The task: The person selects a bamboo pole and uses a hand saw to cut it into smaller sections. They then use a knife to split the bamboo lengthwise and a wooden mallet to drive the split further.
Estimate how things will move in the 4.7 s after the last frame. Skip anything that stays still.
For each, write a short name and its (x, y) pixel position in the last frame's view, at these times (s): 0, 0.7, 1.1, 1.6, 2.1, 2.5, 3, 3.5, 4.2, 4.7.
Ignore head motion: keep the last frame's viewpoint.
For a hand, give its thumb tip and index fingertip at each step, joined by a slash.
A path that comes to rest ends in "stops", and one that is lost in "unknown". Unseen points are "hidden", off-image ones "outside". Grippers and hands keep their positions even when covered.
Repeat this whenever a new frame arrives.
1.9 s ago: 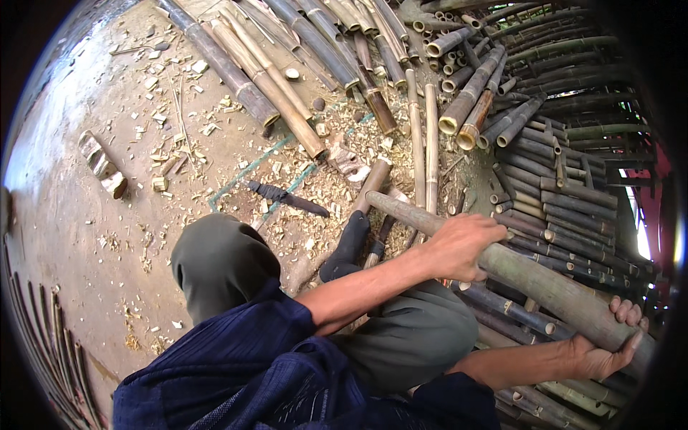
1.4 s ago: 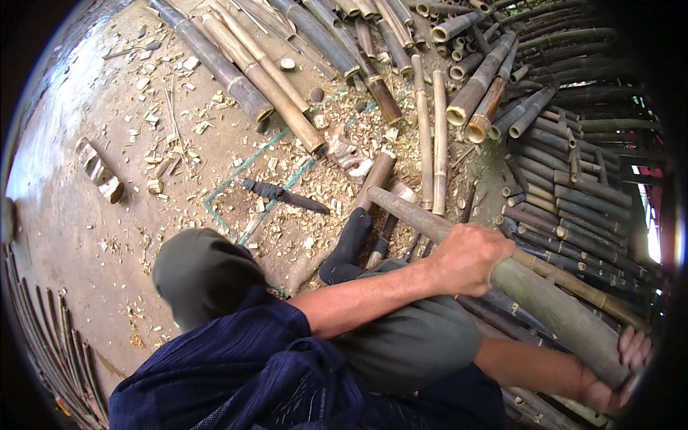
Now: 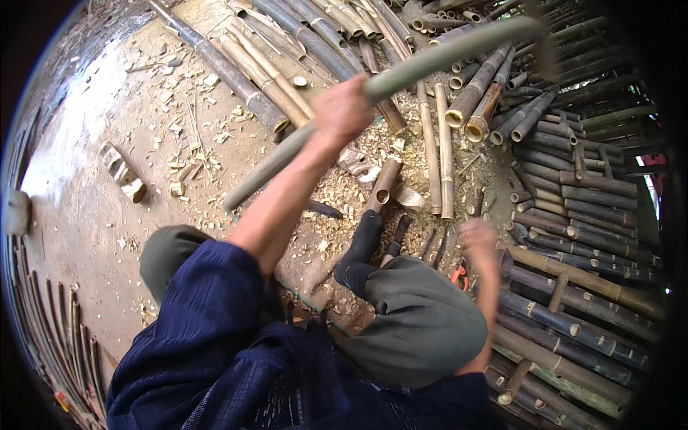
long bamboo pole with crosspiece: (371, 90) (272, 136) stops
broad curved knife with wrapped wooden handle: (396, 243) (394, 219) (413, 223) (410, 177) (395, 231) (378, 233) (382, 217) (365, 213) (364, 236) (372, 194)
left hand: (365, 103)/(367, 85) (404, 254)/(440, 235) (415, 230)/(439, 212) (407, 194)/(409, 155) (401, 241)/(431, 198) (376, 239)/(413, 221) (360, 251)/(352, 220) (345, 212)/(342, 209) (355, 267)/(342, 252) (351, 188)/(350, 185)
right hand: (468, 229)/(467, 228) (400, 236)/(399, 234) (408, 228)/(414, 217) (397, 192)/(396, 182) (394, 242)/(394, 225) (365, 234)/(372, 214) (389, 210)/(380, 210) (369, 209)/(358, 208) (372, 217)/(364, 228) (373, 193)/(366, 191)

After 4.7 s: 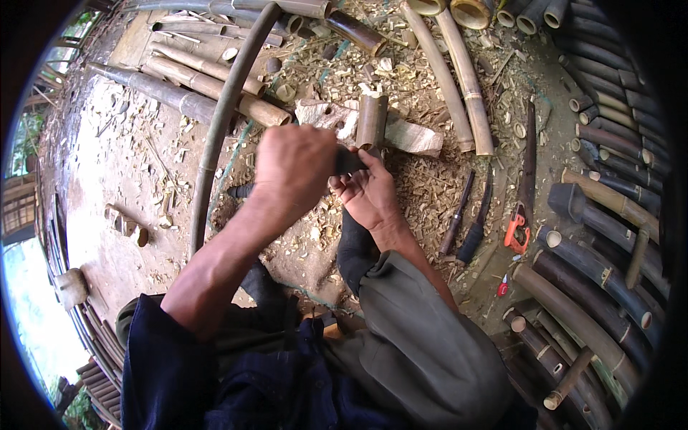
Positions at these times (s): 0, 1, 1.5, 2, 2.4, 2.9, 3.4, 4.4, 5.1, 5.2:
long bamboo pole with crosspiece: (218, 129) (222, 100) (548, 355) (504, 364) (470, 385) (541, 280) (568, 266) (151, 59) (128, 77) (110, 82)
short bamboo piece with hole: (371, 125) (371, 125) (371, 125) (371, 125) (371, 125) (371, 125) (371, 125) (448, 84) (443, 91) (449, 92)
broad curved knife with wrapped wooden handle: (346, 161) (402, 218) stops
wooden club mallet: hidden hidden hidden hidden hidden hidden hidden (416, 278) (529, 227) (568, 261)
left hand: (312, 164)/(308, 161) (215, 120)/(202, 107) (505, 343)/(543, 326) (493, 322)/(526, 310) (473, 322)/(494, 310) (518, 283)/(536, 225) (520, 246)/(532, 209) (69, 76)/(72, 82) (42, 111)/(47, 108) unknown
right hand: (361, 152)/(349, 153) (471, 182)/(476, 171) unknown

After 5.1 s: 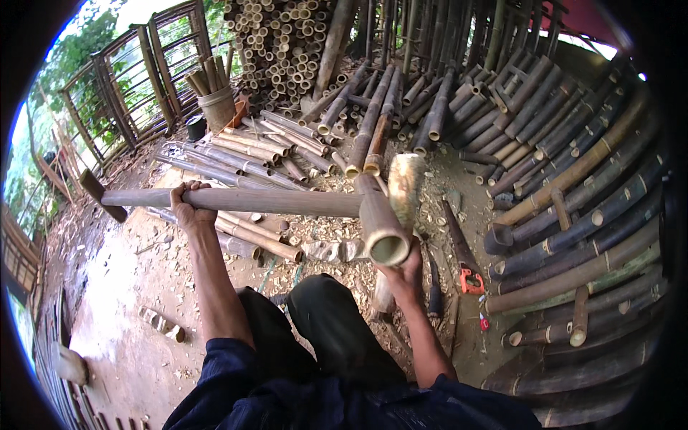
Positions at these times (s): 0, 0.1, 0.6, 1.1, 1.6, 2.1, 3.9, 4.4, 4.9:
long bamboo pole with crosspiece: (231, 200) (225, 197) (222, 202) (220, 204) (223, 202) (224, 203) (256, 170) (266, 152) (279, 131)
short bamboo piece with hole: (381, 217) (383, 215) (368, 206) (369, 213) (377, 206) (384, 208) (218, 270) (249, 272) (288, 273)
wooden club mallet: (399, 220) (419, 217) (399, 207) (394, 210) (397, 204) (397, 202) hidden hidden hidden
left hand: (181, 184)/(183, 185) (175, 185)/(176, 185) (183, 188)/(184, 190) (183, 188)/(184, 190) (189, 187)/(189, 188) (187, 188)/(186, 187) (249, 164)/(257, 171) unknown
right hand: (372, 257)/(399, 231) (393, 250)/(419, 227) (377, 244)/(401, 217) (376, 253)/(396, 225) (378, 246)/(397, 218) (382, 243)/(403, 216) outside unknown

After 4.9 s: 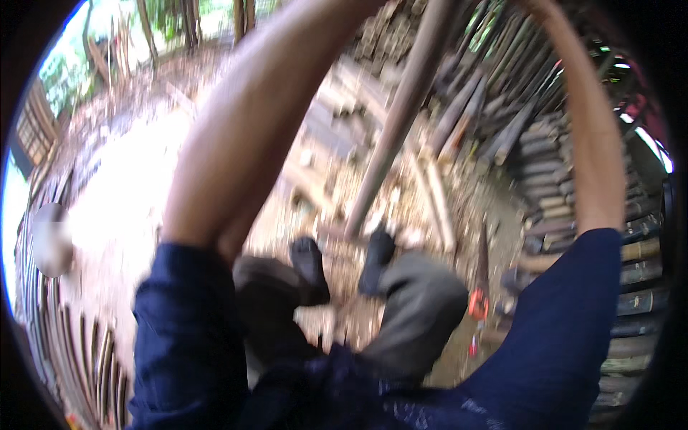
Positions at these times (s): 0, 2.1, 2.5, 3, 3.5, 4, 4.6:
long bamboo pole with crosspiece: (409, 97) (394, 102) (265, 124) (233, 176) (228, 175) (199, 182) (216, 181)
short bamboo piece with hole: (346, 236) (349, 240) (326, 219) (212, 117) (201, 136) (186, 145) (192, 138)
straight knife with black wrapped handle: (323, 257) (323, 257) (323, 257) (314, 264) (327, 270) (470, 275) (465, 287)
left hand: outside (358, 234)/(346, 196) (310, 189)/(296, 186) (246, 196)/(240, 203) (240, 187)/(235, 194) (208, 193)/(207, 200) (280, 246)/(279, 244)

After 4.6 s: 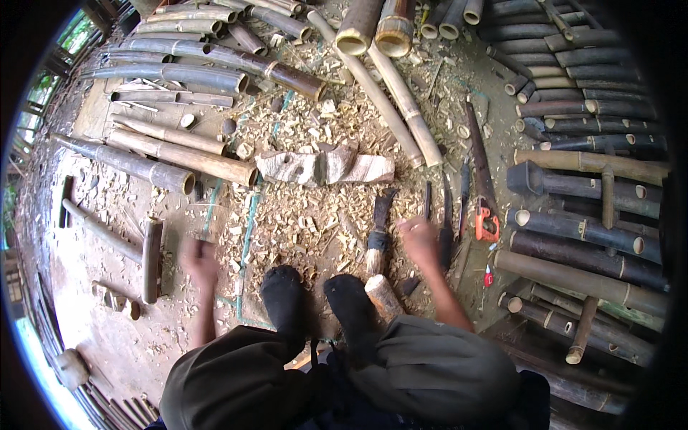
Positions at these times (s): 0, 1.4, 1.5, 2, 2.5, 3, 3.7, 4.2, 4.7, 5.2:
pale bamboo pole: (406, 102) (396, 86) (405, 86) (286, 155) (237, 175) (261, 237) (257, 242) (248, 250) (253, 245) (255, 243)
notched wooden support block: (325, 168) (325, 168) (325, 168) (325, 168) (316, 184) (312, 214) stops
hand saw with orange handle: (480, 174) (480, 174) (480, 174) (480, 174) (480, 174) (480, 174) (492, 177) (500, 185) (445, 223) (385, 277)
left hand: (210, 251)/(209, 247) (305, 283)/(302, 278) (310, 282)/(307, 277) (260, 174)/(267, 169) (225, 244)/(210, 218) (245, 263)/(236, 243) (292, 213)/(283, 180) (334, 209)/(321, 179) (339, 204)/(324, 182) (338, 181)/(326, 181)
right hand: (402, 226)/(412, 230) (399, 122)/(417, 109) (409, 120)/(427, 115) (338, 193)/(333, 178) (351, 228)/(362, 204) (397, 329)/(408, 314) (482, 230)/(489, 221) (515, 215)/(512, 206) (509, 293)/(490, 259) (431, 310)/(429, 281)

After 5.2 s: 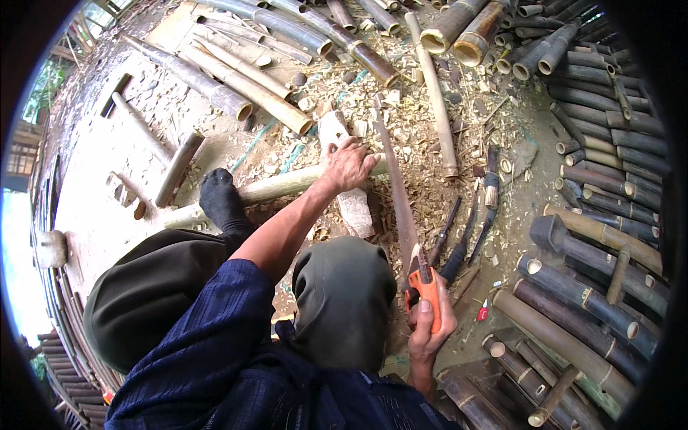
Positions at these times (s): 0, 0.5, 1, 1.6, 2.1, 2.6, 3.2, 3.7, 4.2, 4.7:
pale bamboo pole: (279, 186) (283, 186) (274, 188) (284, 184) (279, 176) (273, 180) (289, 173) (272, 166) (155, 44) (266, 183)
hand saw with orange handle: (404, 215) (389, 168) (381, 194) (394, 178) (400, 188) (398, 213) (461, 257) (455, 306) (433, 309) (423, 302)
left hand: (378, 158)/(366, 157) (376, 178)/(366, 161) (368, 182)/(364, 161) (369, 183)/(368, 160) (364, 177)/(359, 157) (360, 169)/(354, 151) (367, 165)/(349, 139) (242, 162)/(246, 168) (183, 58)/(179, 46) (292, 185)/(285, 164)
right hand: (425, 301)/(431, 275) (409, 232)/(413, 213) (408, 281)/(412, 261) (402, 246)/(409, 226) (407, 267)/(416, 248) (410, 297)/(418, 274) (450, 327)/(451, 304) (447, 326)/(444, 311) (462, 323)/(452, 319) (467, 324)/(457, 322)

